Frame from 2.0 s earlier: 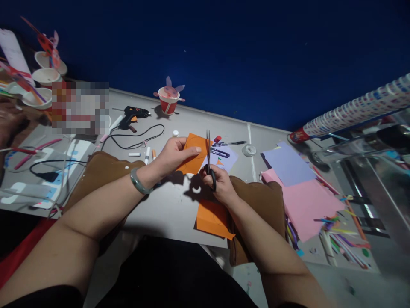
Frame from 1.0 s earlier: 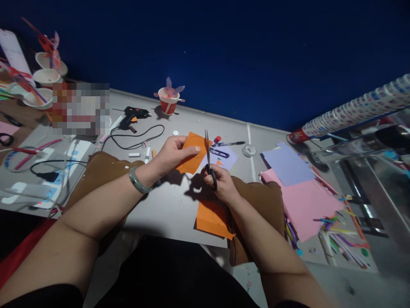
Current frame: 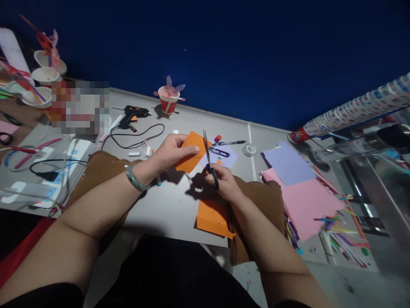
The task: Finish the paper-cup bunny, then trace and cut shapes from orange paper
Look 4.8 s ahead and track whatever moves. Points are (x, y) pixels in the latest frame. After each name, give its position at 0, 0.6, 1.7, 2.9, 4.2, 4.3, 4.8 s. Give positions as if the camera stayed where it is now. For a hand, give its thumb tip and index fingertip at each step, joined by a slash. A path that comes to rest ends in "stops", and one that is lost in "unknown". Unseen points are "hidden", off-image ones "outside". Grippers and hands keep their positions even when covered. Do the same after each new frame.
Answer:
orange paper piece with traced shapes: (191, 151) (189, 150) (188, 151) (187, 150) (189, 155) (190, 158) (192, 177)
left hand: (202, 150)/(195, 151) (200, 150)/(193, 152) (199, 154)/(191, 155) (195, 154)/(189, 154) (197, 160)/(192, 159) (197, 162)/(192, 162) (197, 182)/(191, 180)
right hand: (202, 176)/(208, 178) (202, 177)/(209, 179) (200, 179)/(209, 180) (201, 179)/(211, 180) (216, 170)/(211, 181) (215, 169)/(211, 179) (204, 169)/(211, 176)

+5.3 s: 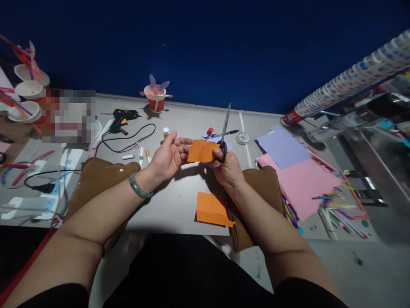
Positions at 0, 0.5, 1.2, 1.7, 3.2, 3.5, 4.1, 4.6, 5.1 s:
orange paper piece with traced shapes: (202, 151) (191, 148) (180, 139) stops
black-handled scissors: (224, 138) (217, 143) (198, 161) (199, 161) (200, 159) stops
left hand: (186, 132)/(189, 144) (206, 155)/(201, 156) (197, 143)/(193, 151) (198, 145)/(195, 154) (198, 144)/(193, 152) (198, 143)/(193, 151) stops
right hand: (210, 147)/(216, 154) (205, 153)/(210, 160) (192, 180)/(189, 172) (195, 177)/(192, 173) (195, 175)/(194, 175) (196, 175)/(193, 174) (196, 175)/(194, 174) (194, 173)/(195, 174) (192, 172)/(197, 174)

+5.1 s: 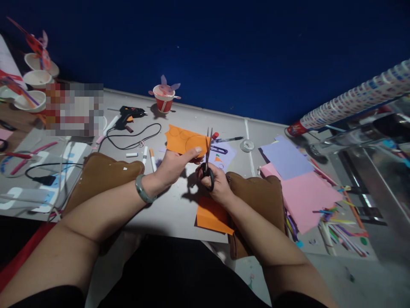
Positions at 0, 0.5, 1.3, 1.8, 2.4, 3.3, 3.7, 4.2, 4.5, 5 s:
orange paper piece with traced shapes: (186, 142) (186, 141) (185, 139) (185, 138) (184, 136) (183, 134) (183, 132) (184, 132) (187, 134) (187, 134)
left hand: (205, 147)/(199, 152) (204, 146)/(199, 151) (203, 146)/(196, 150) (202, 145)/(196, 150) (200, 143)/(196, 150) (200, 144)/(193, 147) (198, 142)/(193, 145) (198, 142)/(195, 143) (200, 145)/(195, 147) (201, 147)/(196, 148)

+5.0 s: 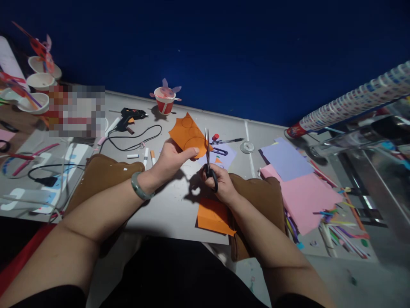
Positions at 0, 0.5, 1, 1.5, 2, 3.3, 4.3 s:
left hand: (202, 148)/(197, 149) (200, 147)/(197, 148) (199, 145)/(197, 146) (199, 143)/(194, 143) (198, 145)/(195, 145) (198, 144)/(192, 142) (200, 148)/(196, 145)

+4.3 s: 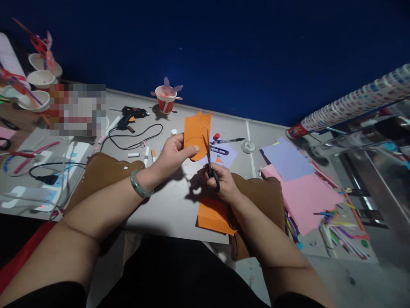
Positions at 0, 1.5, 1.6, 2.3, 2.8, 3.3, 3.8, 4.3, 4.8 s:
orange paper piece with traced shapes: (197, 135) (200, 134) (201, 135) (201, 135) (201, 134) (203, 137) (202, 138) stops
left hand: (202, 147)/(197, 144) (201, 146)/(195, 144) (201, 147)/(195, 145) (200, 147)/(194, 145) (201, 144)/(194, 145) (205, 146)/(194, 150) (204, 148)/(196, 150) (203, 147)/(195, 150) (203, 148)/(192, 153)

